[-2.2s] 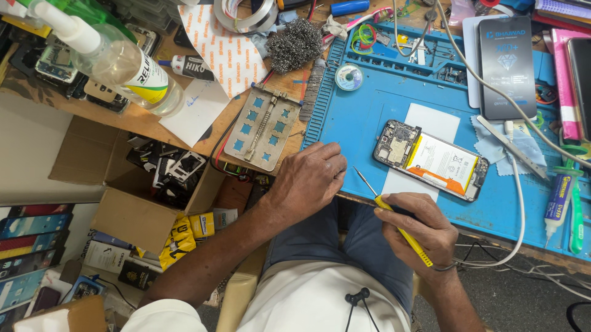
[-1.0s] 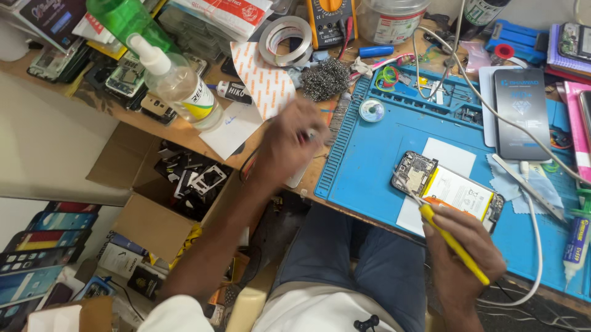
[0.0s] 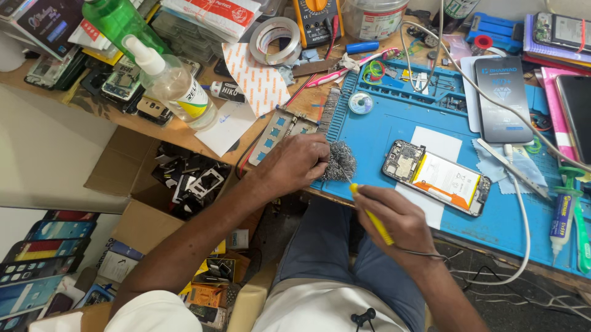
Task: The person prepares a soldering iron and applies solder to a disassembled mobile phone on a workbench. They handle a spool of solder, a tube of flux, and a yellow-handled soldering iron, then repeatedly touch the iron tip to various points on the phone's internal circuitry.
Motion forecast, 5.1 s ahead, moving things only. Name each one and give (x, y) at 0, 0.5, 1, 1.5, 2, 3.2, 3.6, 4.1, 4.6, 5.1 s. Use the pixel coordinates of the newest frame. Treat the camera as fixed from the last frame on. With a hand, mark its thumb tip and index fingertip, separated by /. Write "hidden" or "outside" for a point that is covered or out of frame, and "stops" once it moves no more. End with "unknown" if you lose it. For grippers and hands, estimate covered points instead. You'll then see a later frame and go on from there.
yellow soldering iron: (369, 212) (374, 237) (526, 254) outside (558, 258) (349, 98) (336, 93) (308, 102) (331, 207) (476, 212)
steel wool ball: (338, 161) (334, 165) (338, 142) (320, 145) hidden (321, 115) (280, 78) (271, 92) (269, 96) (285, 121)
flat silver metal strip: (328, 111) (328, 111) (328, 111) (328, 111) (328, 111) (328, 111) (328, 111) (328, 111) (326, 159) (326, 150)
small red and black tool: hidden hidden (314, 168) (325, 181) (321, 159) (278, 128) (280, 110) (260, 153) (280, 177) (289, 168)
left hand: (325, 164)/(318, 162) (318, 165)/(313, 162) (336, 160)/(336, 153) (346, 177)/(346, 171) (343, 153)/(341, 149) (297, 122)/(295, 120) (303, 104)/(303, 103) (286, 139)/(284, 136) (301, 168)/(301, 162) (355, 193)/(355, 186)
right hand: (362, 211)/(360, 196) (369, 236)/(364, 217) (515, 266)/(523, 227) (572, 250)/outside (519, 250)/(524, 244) (348, 127)/(338, 88) (332, 120)/(325, 82) (317, 127)/(303, 103) (332, 220)/(323, 201) (457, 219)/(456, 197)

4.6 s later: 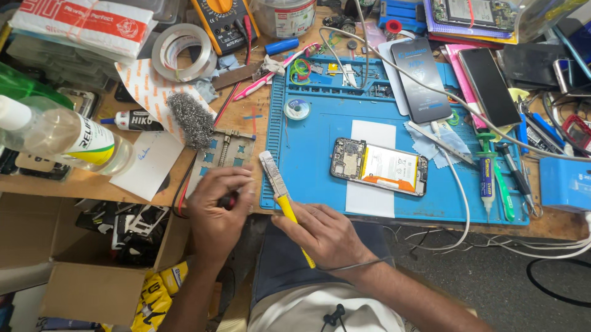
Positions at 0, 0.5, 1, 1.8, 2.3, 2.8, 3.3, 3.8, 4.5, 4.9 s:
yellow soldering iron: (290, 217) (420, 188) (362, 198) (341, 192) (342, 194) (341, 195) (388, 191) (433, 214) (439, 200) (448, 197)
steel wool ball: (191, 120) (217, 142) (256, 129) stops
small red and black tool: (228, 200) (236, 189) (244, 177) hidden hidden hidden hidden hidden hidden hidden
left hand: (249, 185)/(247, 178) (310, 196)/(308, 189) (262, 158)/(258, 154) (278, 181)/(280, 175) (282, 182)/(283, 174) (282, 181)/(283, 174) (281, 178)/(282, 169) (324, 190)/(324, 183) (331, 167)/(326, 162) (328, 181)/(325, 175)
right hand: (294, 229)/(280, 215) (406, 197)/(401, 178) (346, 193)/(347, 176) (327, 189)/(322, 172) (329, 191)/(323, 174) (329, 191)/(322, 175) (370, 187)/(374, 172) (413, 199)/(414, 190) (409, 204)/(422, 181) (420, 192)/(427, 170)

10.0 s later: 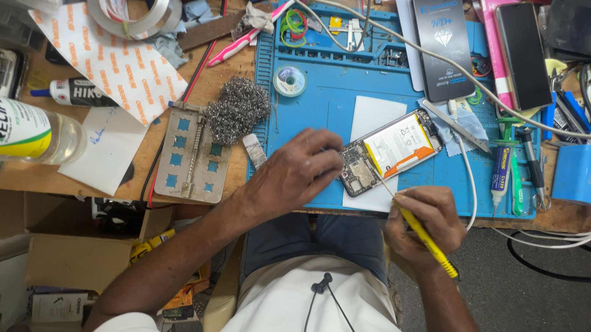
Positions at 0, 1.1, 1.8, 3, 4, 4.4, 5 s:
yellow soldering iron: (417, 229) (412, 226) (397, 195) (429, 197) (414, 229) (402, 230) (399, 226)
left hand: (338, 173)/(334, 165) (345, 159)/(338, 153) (357, 168)/(357, 158) (343, 160)/(338, 156) (339, 170)/(337, 157) stops
right hand: (395, 202)/(398, 197) (391, 198)/(399, 188) (364, 170)/(379, 171) (398, 177)/(417, 176) (391, 202)/(399, 196) (379, 202)/(386, 196) (376, 199)/(384, 194)

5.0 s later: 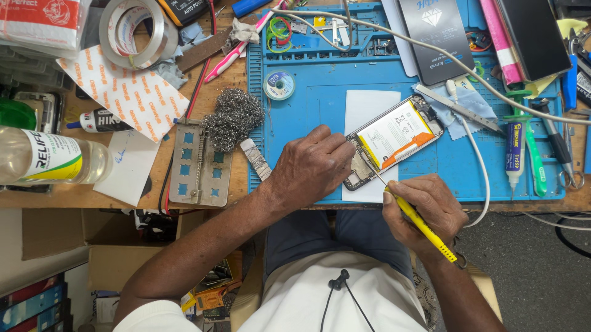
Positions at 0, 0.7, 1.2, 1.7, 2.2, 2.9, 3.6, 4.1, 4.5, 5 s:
yellow soldering iron: (414, 217) (422, 217) (431, 198) (442, 149) (439, 131) (444, 157) (459, 108) (380, 200) (333, 175) (332, 170)
light blue cleaning cloth: (464, 109) (464, 109) (464, 109) (464, 109) (464, 109) (464, 109) (442, 106) (435, 123) stops
left hand: (347, 164)/(345, 152) (347, 163)/(344, 153) (342, 144)/(340, 140) (349, 109)/(345, 107) (378, 101)/(373, 93) (386, 114)/(388, 105) (413, 105)/(419, 99) (386, 88)/(387, 72) (395, 87)/(400, 72) (401, 89)/(404, 71)
right hand: (388, 191)/(394, 185) (396, 191)/(401, 184) (407, 177)/(413, 160) (407, 142)/(438, 103) (425, 137)/(448, 84) (415, 155)/(454, 107) (407, 118)/(476, 66) (363, 190)/(365, 173) (315, 169)/(312, 150) (315, 167)/(311, 148)

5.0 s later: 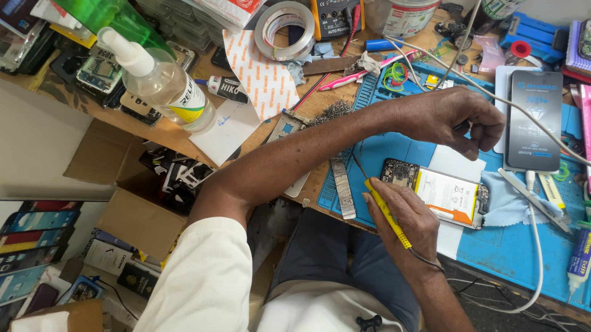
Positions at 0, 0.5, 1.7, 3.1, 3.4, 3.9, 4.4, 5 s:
yellow soldering iron: (384, 207) (385, 208) (512, 280) (545, 262) (543, 252) stops
left hand: (476, 161)/(484, 148) (476, 160)/(486, 146) (445, 188)/(459, 190) (431, 186)/(449, 193) (428, 188)/(446, 195) (432, 187)/(451, 196) stops
right hand: (368, 199)/(373, 180) (369, 200)/(374, 182) (496, 257)/(513, 244) (513, 238)/(516, 229) (509, 233)/(508, 224) stops

